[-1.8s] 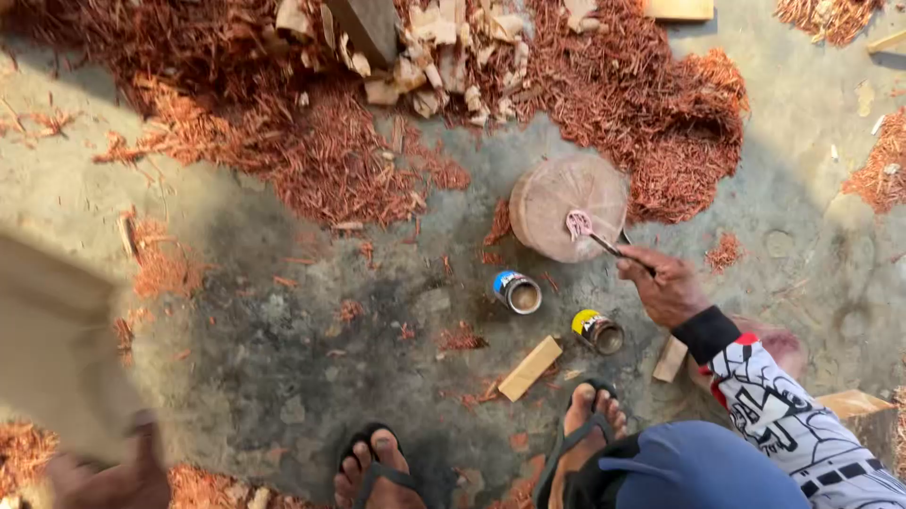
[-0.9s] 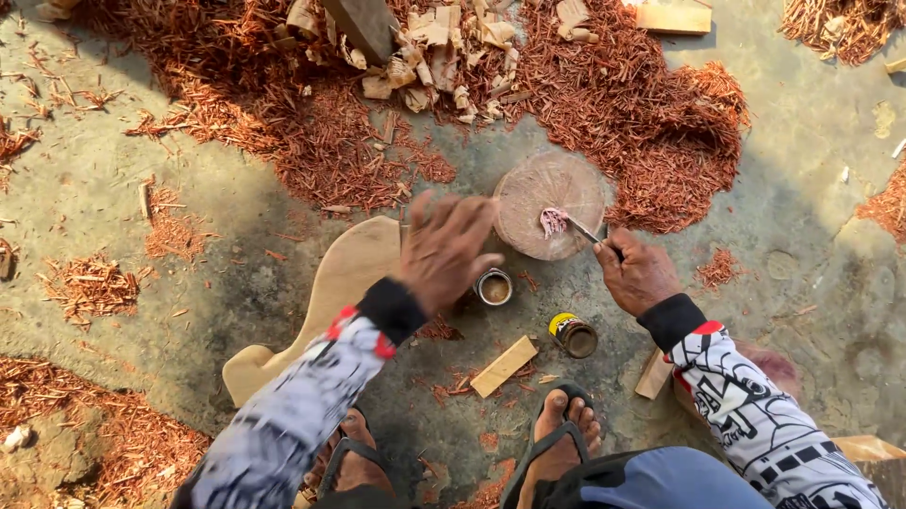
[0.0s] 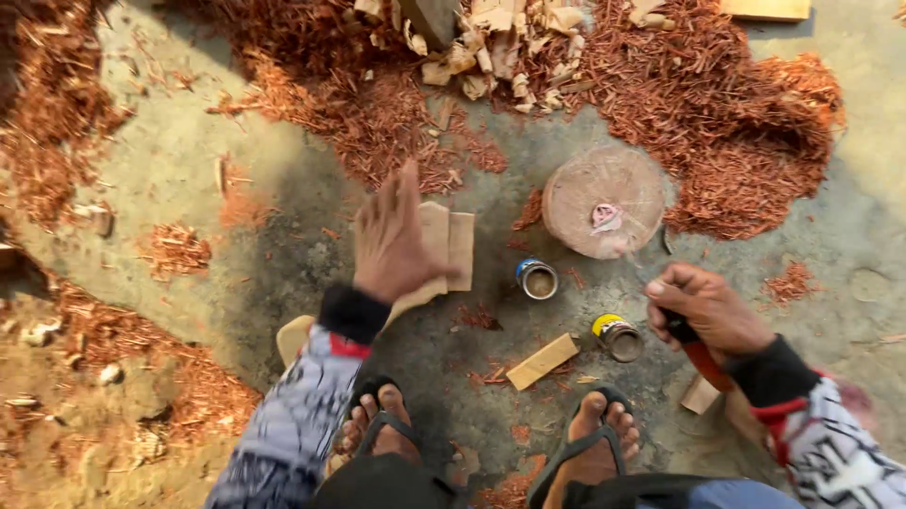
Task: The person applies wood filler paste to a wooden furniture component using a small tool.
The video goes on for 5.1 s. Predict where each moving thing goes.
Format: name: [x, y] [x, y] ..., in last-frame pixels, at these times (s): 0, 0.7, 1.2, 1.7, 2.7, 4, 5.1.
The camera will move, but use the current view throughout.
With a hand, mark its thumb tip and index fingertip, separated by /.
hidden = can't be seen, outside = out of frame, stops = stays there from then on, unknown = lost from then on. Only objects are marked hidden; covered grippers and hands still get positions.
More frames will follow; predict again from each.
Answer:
curved wooden furniture leg: [422, 276] [342, 385] outside outside outside outside outside
chisel with reddish-brown handle: [679, 325] [634, 296] outside outside outside outside outside
left hand: [472, 277]/[421, 166] [348, 457]/[300, 296] outside outside outside outside outside
right hand: [649, 284]/[657, 297] [639, 273]/[630, 300] outside outside outside outside outside

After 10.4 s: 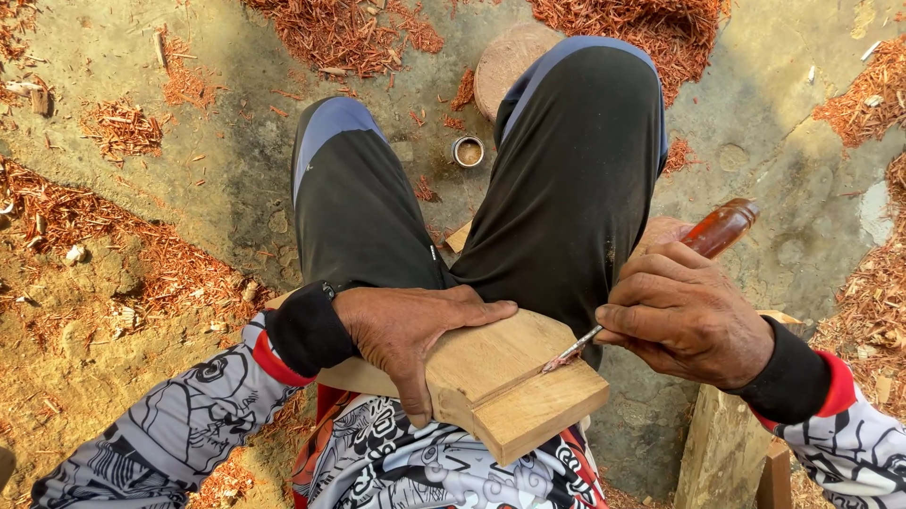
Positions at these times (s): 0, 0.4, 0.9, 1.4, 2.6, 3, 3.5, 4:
curved wooden furniture leg: [473, 370] [476, 367] [471, 379] [468, 378] [487, 388] [477, 394] [475, 389] [441, 382]
chisel with reddish-brown handle: [651, 288] [629, 292] [635, 342] [638, 337] [642, 351] [655, 344] [666, 330] [581, 361]
left hand: [415, 427]/[512, 298] [416, 422]/[512, 296] [414, 445]/[510, 304] [414, 446]/[505, 299] [458, 489]/[492, 294] [447, 497]/[481, 288] [451, 484]/[475, 289] [405, 507]/[424, 258]
right hand: [607, 342]/[598, 317] [597, 337]/[595, 314] [609, 364]/[619, 345] [611, 358]/[621, 338] [615, 376]/[632, 354] [612, 365]/[626, 348] [612, 350]/[631, 329] [603, 353]/[587, 366]

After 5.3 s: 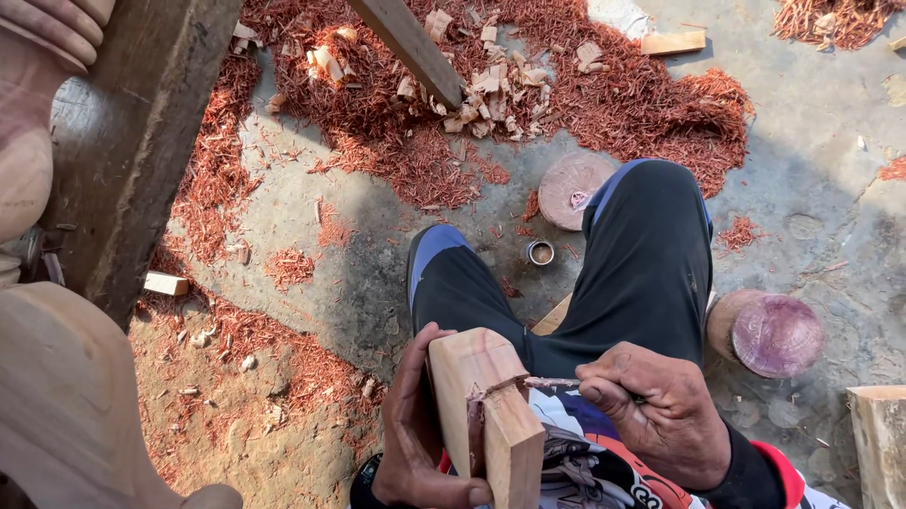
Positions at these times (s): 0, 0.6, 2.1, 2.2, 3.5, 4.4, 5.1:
curved wooden furniture leg: [478, 413] [416, 410] [419, 374] [419, 374] [408, 371] [457, 361] [466, 354]
chisel with reddish-brown handle: [583, 385] [516, 379] [480, 335] [480, 338] [478, 328] [545, 311] [651, 355]
left hand: [473, 487]/[440, 324] [384, 474]/[408, 310] [385, 432]/[431, 290] [381, 431]/[428, 294] [369, 427]/[423, 298] [430, 419]/[441, 271] [441, 411]/[451, 267]
right hand: [586, 379]/[584, 369] [517, 386]/[510, 357] [478, 349]/[480, 332] [480, 349]/[483, 332] [482, 320]/[483, 336] [550, 314]/[570, 323] [566, 345]/[584, 340]

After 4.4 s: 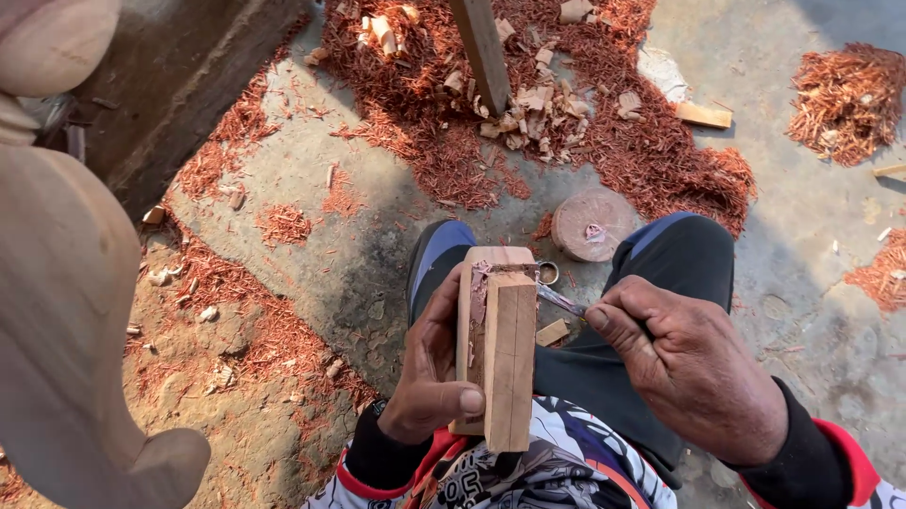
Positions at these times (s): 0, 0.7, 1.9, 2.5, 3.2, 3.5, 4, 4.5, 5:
curved wooden furniture leg: [497, 346] [506, 341] [507, 352] [515, 355] [523, 354] [526, 351] [462, 303] [510, 239] [535, 238]
chisel with reddish-brown handle: [587, 314] [688, 368] [730, 315] [603, 316] [613, 324] [613, 333] [741, 289] [629, 248] [618, 240]
left hand: [476, 394]/[484, 261] [489, 388]/[493, 259] [486, 403]/[498, 275] [501, 398]/[494, 271] [509, 397]/[502, 272] [513, 394]/[508, 270] [448, 346]/[458, 238] [477, 206]/[500, 206] [503, 204]/[526, 203]
right hand: [595, 316]/[607, 330] [608, 347]/[620, 347] [645, 306]/[668, 304] [607, 326]/[626, 336] [608, 330]/[629, 336] [604, 344]/[632, 346] [780, 309]/[754, 303] [635, 253]/[638, 251] [611, 238]/[622, 242]

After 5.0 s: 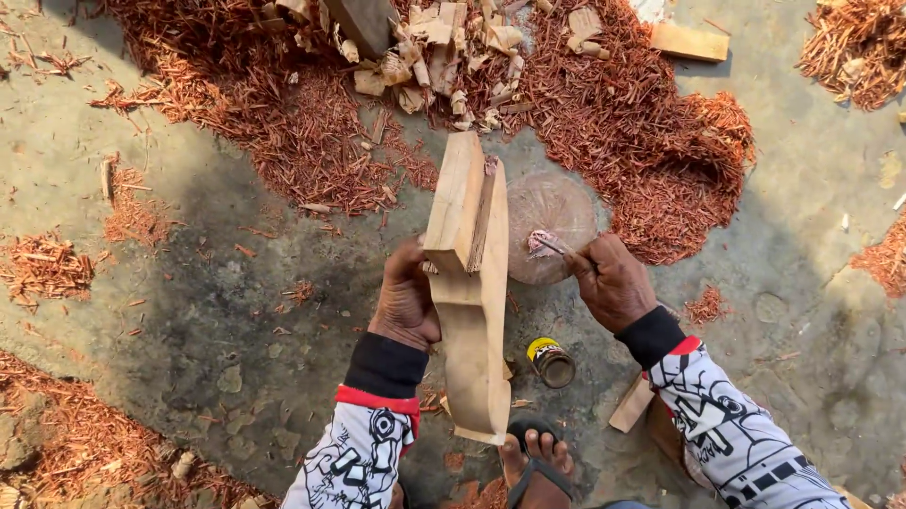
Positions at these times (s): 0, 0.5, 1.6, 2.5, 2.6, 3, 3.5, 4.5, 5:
curved wooden furniture leg: [469, 287] [468, 289] outside outside outside outside outside outside outside
chisel with reddish-brown handle: [578, 260] [603, 277] outside outside outside outside outside outside outside
left hand: [418, 245]/[453, 230] [418, 250]/[446, 231] outside outside outside outside outside outside outside
right hand: [569, 259]/[582, 262] [563, 259]/[588, 269] outside outside outside outside outside outside outside

